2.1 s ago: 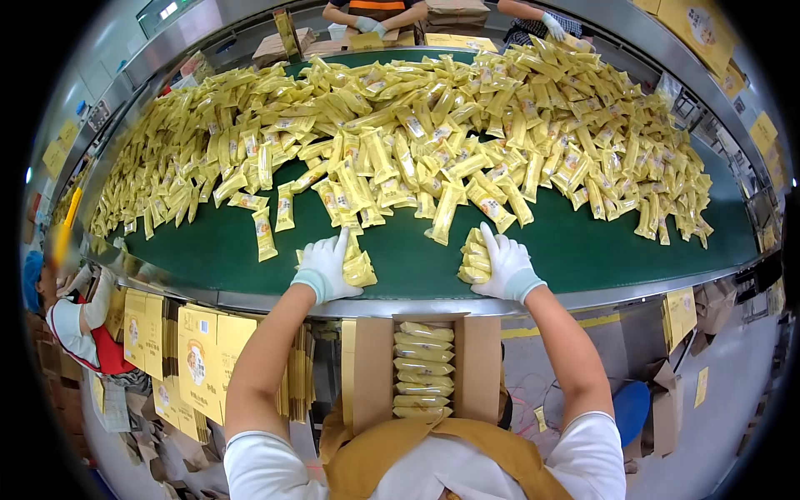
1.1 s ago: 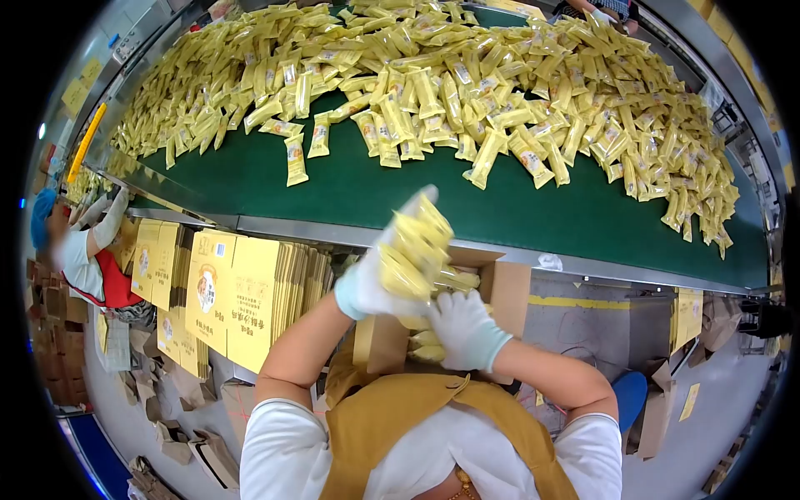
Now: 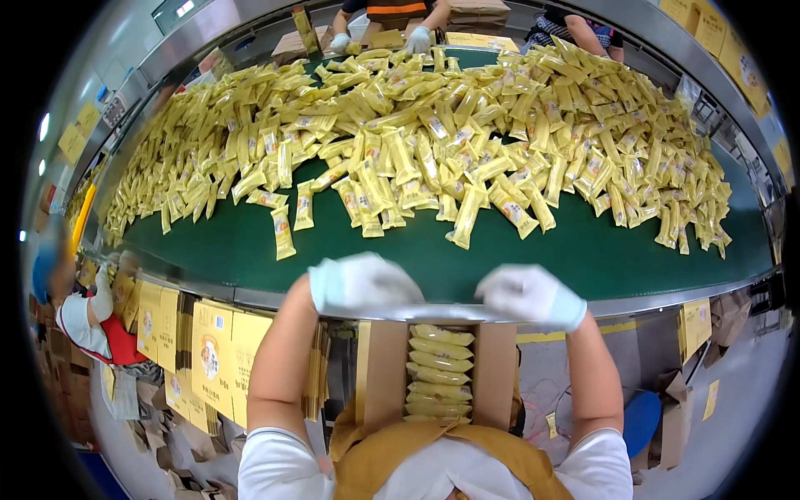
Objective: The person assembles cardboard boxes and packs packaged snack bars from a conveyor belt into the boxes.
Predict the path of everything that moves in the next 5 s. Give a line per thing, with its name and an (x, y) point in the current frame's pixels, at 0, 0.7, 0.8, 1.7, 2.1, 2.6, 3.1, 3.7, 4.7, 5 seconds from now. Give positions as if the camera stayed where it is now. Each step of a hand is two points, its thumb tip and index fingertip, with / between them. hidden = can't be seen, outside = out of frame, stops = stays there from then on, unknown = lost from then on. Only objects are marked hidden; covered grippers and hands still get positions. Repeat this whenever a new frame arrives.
open cardboard box: (440, 372) (440, 372) (440, 372) (440, 372) (440, 372) (440, 372) (440, 372) (440, 372) (466, 313) (470, 160)
small bunch of yellow snack bars: hidden (364, 224) (362, 238) (343, 233) (363, 254) (350, 264) (449, 362) (440, 359) (491, 310) (491, 310)
small bunch of yellow snack bars: hidden (490, 245) (496, 257) (483, 228) (484, 256) (503, 288) (424, 418) (451, 416) stops
left hand: (405, 302)/(414, 295) (384, 270)/(384, 235) (378, 280)/(386, 243) (353, 249)/(336, 239) (369, 268)/(353, 239) (358, 281)/(334, 250) (446, 391)/(463, 351) (456, 429)/(461, 380) (443, 388)/(408, 335) (417, 235)/(330, 150)
right hand: (485, 305)/(480, 293) (481, 264)/(476, 231) (494, 280)/(485, 247) (484, 246)/(497, 232) (484, 275)/(496, 240) (506, 321)/(515, 283) (429, 416)/(417, 405) (469, 348)/(485, 321) (533, 308)/(545, 325) (651, 194)/(627, 179)

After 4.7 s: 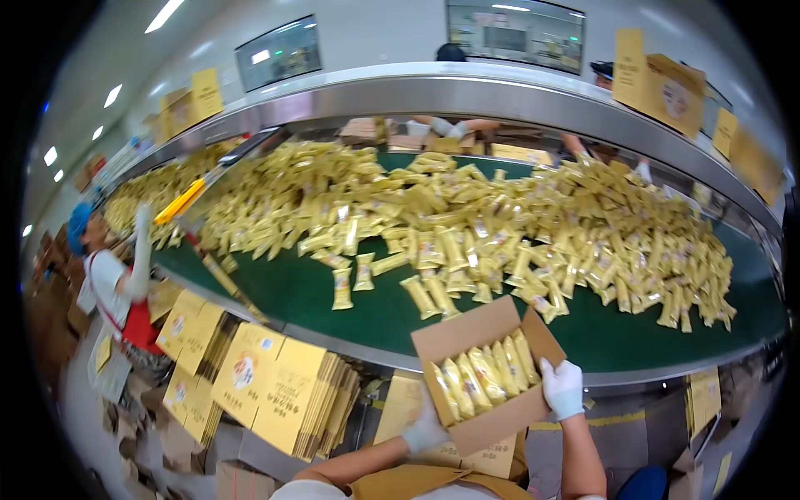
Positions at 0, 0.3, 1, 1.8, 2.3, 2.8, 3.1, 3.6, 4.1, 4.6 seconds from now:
open cardboard box: (488, 375) (506, 246) hidden hidden hidden hidden hidden hidden hidden hidden
stack of flat yellow cartons: (275, 390) (275, 390) (275, 390) (275, 390) (275, 390) (280, 395) (287, 398) (323, 398) (448, 399) (450, 445)
yellow folding cardboard box: hidden hidden hidden hidden (283, 384) (275, 391) (283, 395) (321, 399) (448, 404) (451, 439)
loose heap of yellow snack bars: hidden hidden (491, 248) (477, 303) (485, 302) stops
left hand: (463, 426)/(440, 381) (470, 284)/(422, 223) (465, 115)/(457, 98) (470, 302)/(463, 275) (290, 330)/(282, 327) (237, 347)/(225, 353) (240, 348)/(228, 355) (266, 363)/(251, 368) (370, 392)/(364, 377) (398, 413)/(397, 411)
right hand: (544, 362)/(553, 377) (614, 253)/(602, 249) (543, 129)/(546, 112) (499, 304)/(513, 298) (507, 397)/(502, 392) (365, 434)/(363, 425) (349, 418)/(354, 411) (365, 395)/(366, 392) (543, 392)/(539, 375) (526, 424)/(517, 426)

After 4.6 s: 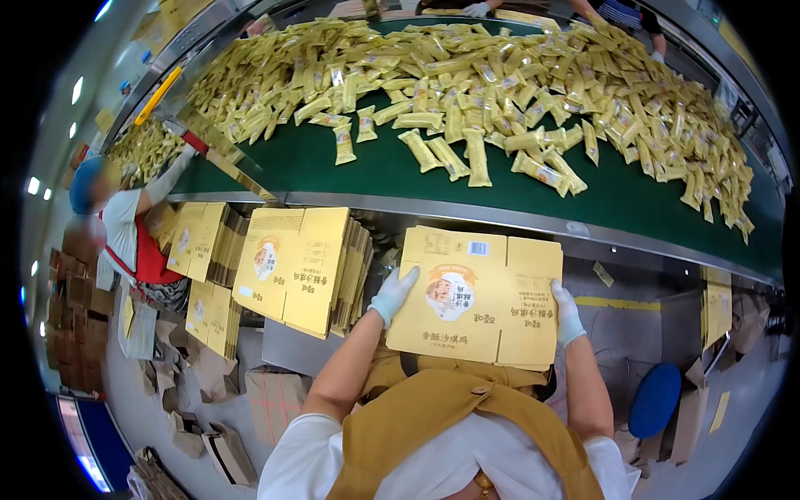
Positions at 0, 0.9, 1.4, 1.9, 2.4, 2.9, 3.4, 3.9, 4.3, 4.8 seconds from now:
stack of flat yellow cartons: (475, 300) (475, 287) (481, 253) (478, 188) stops
yellow folding cardboard box: (475, 297) (475, 289) (477, 286) (494, 285) (652, 185) (587, 95) (559, 116) (528, 130) (566, 174) (546, 286)
loose heap of yellow snack bars: (500, 144) (500, 144) (500, 144) (500, 144) (500, 144) (521, 126) (505, 124) (482, 137) stops
left hand: (416, 268)/(415, 269) (418, 255)/(417, 256) (416, 242)/(400, 229) (421, 232)/(415, 205) (442, 192)/(418, 165) (465, 192)/(433, 151) (480, 207)/(461, 158) (516, 210)/(507, 167) (470, 237)/(422, 167) (438, 340)/(496, 321)
right hand: (554, 281)/(544, 284) (548, 257)/(540, 268) (547, 267)/(565, 254) (564, 306)/(561, 285) (668, 239)/(670, 235) (605, 132)/(608, 128) (588, 162)/(591, 151) (569, 179)/(569, 166) (628, 243)/(632, 228) (636, 252)/(629, 233)

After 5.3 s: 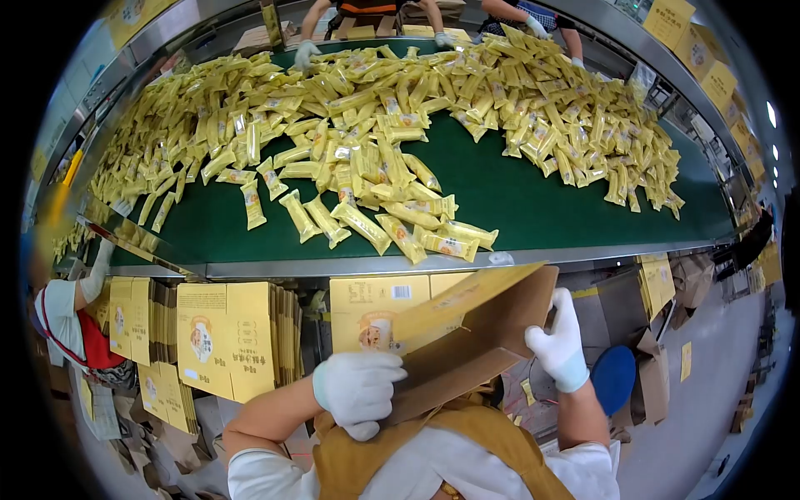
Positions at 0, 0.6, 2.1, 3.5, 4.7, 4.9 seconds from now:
yellow folding cardboard box: (460, 344) (400, 323) (429, 335) (422, 316) stops
bunch of yellow snack bars: hidden hidden hidden (362, 229) (311, 208) (312, 209)
bunch of yellow snack bars: hidden hidden hidden (465, 224) (445, 189) (440, 190)
left hand: (385, 420)/(371, 400) (400, 308)/(402, 281) (397, 320)/(388, 317) (383, 262)/(380, 210) (325, 217)/(302, 217) (326, 224)/(308, 208)
right hand: (528, 330)/(534, 303) (450, 366)/(448, 309) (453, 337)/(481, 281) (460, 238)/(458, 219) (457, 200)/(460, 184) (455, 200)/(455, 186)

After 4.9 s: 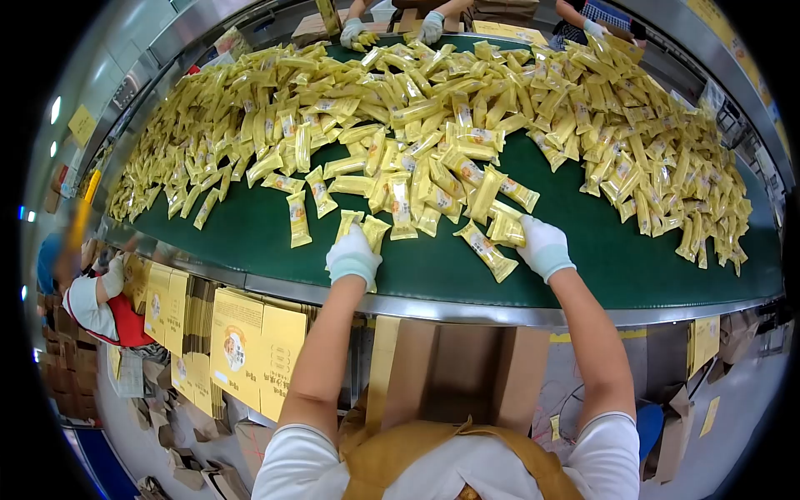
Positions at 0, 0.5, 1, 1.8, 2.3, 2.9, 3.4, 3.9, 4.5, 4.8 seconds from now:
loose heap of yellow snack bars: (444, 194) (444, 194) (444, 194) (444, 194) (444, 194) (444, 194) (444, 194) (437, 178) (446, 174) (446, 174)
bunch of yellow snack bars: (361, 237) (393, 261) (346, 233) (374, 236) (373, 270) (484, 368) (478, 356) (470, 350) stops
bunch of yellow snack bars: (508, 227) (538, 260) (486, 239) (510, 270) (459, 390) (451, 397) (446, 401) (460, 396) stops
bunch of yellow snack bars: hidden hidden hidden hidden hidden hidden hidden hidden (441, 237) (424, 244)
bunch of yellow snack bars: hidden hidden hidden hidden hidden hidden hidden (485, 205) (524, 249) (540, 259)
left hand: (375, 257)/(357, 236) (408, 283)/(384, 234) (370, 231)/(353, 215) (389, 265)/(348, 210) (400, 312)/(363, 229) (477, 374)/(497, 335) (464, 375)/(492, 333) (449, 173)/(430, 151) (449, 284)/(457, 235) (422, 267)/(415, 234)
right hand: (523, 244)/(525, 229) (538, 287)/(556, 241) (469, 261)/(487, 240) (510, 301)/(526, 237) (484, 411)/(460, 349) (455, 420)/(446, 395) (454, 432)/(452, 398) (485, 196)/(496, 171) (525, 271)/(535, 234) (543, 282)/(554, 255)

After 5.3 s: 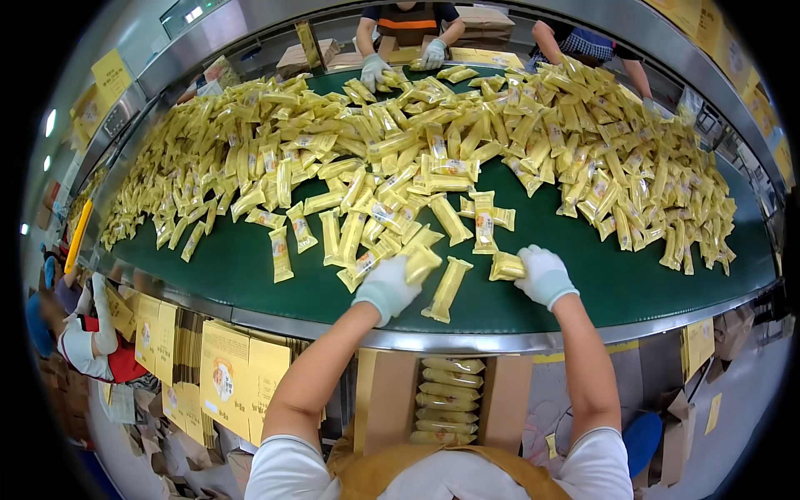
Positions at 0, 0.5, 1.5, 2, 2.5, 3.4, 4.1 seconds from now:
bunch of yellow snack bars: (419, 260) (425, 247) (383, 265) (387, 281) (338, 306) (461, 391) (450, 390)
bunch of yellow snack bars: (510, 266) (455, 295) (471, 215) (491, 275) (477, 394) (428, 442) (430, 428)
left hand: (418, 282)/(406, 261) (413, 260)/(411, 248) (398, 288)/(368, 254) (398, 314)/(371, 252) (323, 312)/(355, 267) (455, 396)/(472, 365) (426, 383)/(441, 365)
right hand: (510, 282)/(515, 264) (472, 288)/(470, 287) (453, 215)/(478, 210) (490, 308)/(500, 247) (491, 418)/(484, 348) (427, 463)/(428, 420) (439, 447)/(436, 429)

